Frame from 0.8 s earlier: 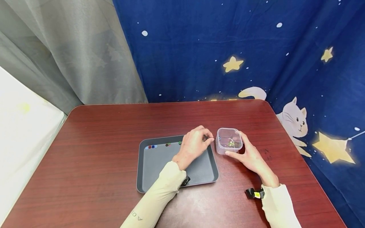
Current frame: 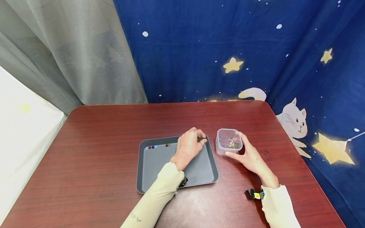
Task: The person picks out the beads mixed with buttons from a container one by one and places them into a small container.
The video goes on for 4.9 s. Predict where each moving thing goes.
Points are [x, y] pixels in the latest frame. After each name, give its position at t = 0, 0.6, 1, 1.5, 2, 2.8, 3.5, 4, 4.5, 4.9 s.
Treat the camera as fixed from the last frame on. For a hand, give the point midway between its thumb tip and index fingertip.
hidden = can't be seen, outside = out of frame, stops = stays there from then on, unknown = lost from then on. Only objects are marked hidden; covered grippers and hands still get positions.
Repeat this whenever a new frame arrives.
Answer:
green glass bead: hidden hidden [202, 141] [202, 141] [202, 141] [202, 143] [206, 137] [211, 135] [214, 136] [217, 136]
left hand: [202, 140] [200, 140] [199, 140] [199, 142] [199, 144] [200, 144] [203, 139] [208, 137] [211, 137] [214, 137]

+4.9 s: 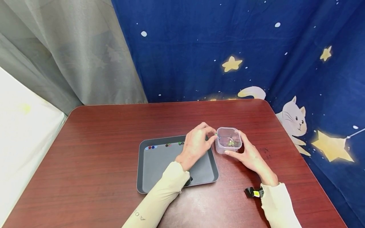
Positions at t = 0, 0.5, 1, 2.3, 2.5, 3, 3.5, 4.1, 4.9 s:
green glass bead: [216, 135] [220, 135] [222, 136] [222, 138] [222, 138] [225, 143] stops
left hand: [213, 136] [218, 137] [219, 137] [218, 139] [218, 139] [218, 140] [218, 140] [216, 137] [206, 140]

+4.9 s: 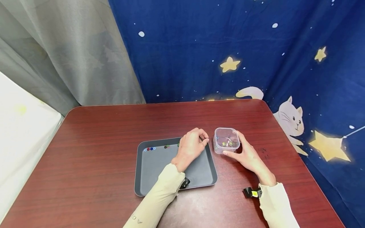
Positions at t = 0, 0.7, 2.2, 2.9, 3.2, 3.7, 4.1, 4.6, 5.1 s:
clear glass bead: hidden hidden [196, 142] [197, 143] [202, 140] [205, 137] [210, 136] [213, 136] [216, 136]
left hand: [204, 141] [199, 140] [192, 146] [195, 144] [199, 140] [202, 138] [208, 137] [211, 137] [213, 137]

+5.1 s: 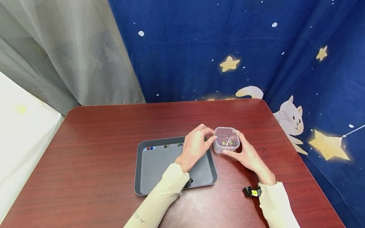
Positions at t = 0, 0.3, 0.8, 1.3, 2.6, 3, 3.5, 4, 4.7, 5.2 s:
left hand: [213, 136] [214, 138] [216, 138] [217, 140] [217, 140] [216, 139] [208, 135] [201, 139] [200, 142] [201, 146]

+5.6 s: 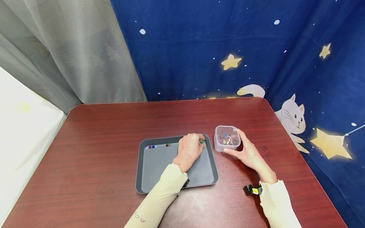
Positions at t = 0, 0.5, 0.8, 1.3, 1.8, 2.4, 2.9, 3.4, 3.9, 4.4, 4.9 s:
yellow glass bead: [202, 141] [202, 141] [205, 145] [204, 145] [206, 142] [210, 137] [214, 135] [217, 134] [220, 134] [221, 135] [221, 137]
left hand: [200, 142] [199, 145] [202, 146] [202, 145] [203, 143] [207, 139] [211, 137] [214, 136] [217, 136] stops

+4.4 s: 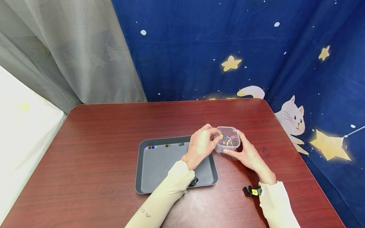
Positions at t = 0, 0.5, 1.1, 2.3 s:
left hand: [219, 138] [219, 139] [219, 139] [205, 134]

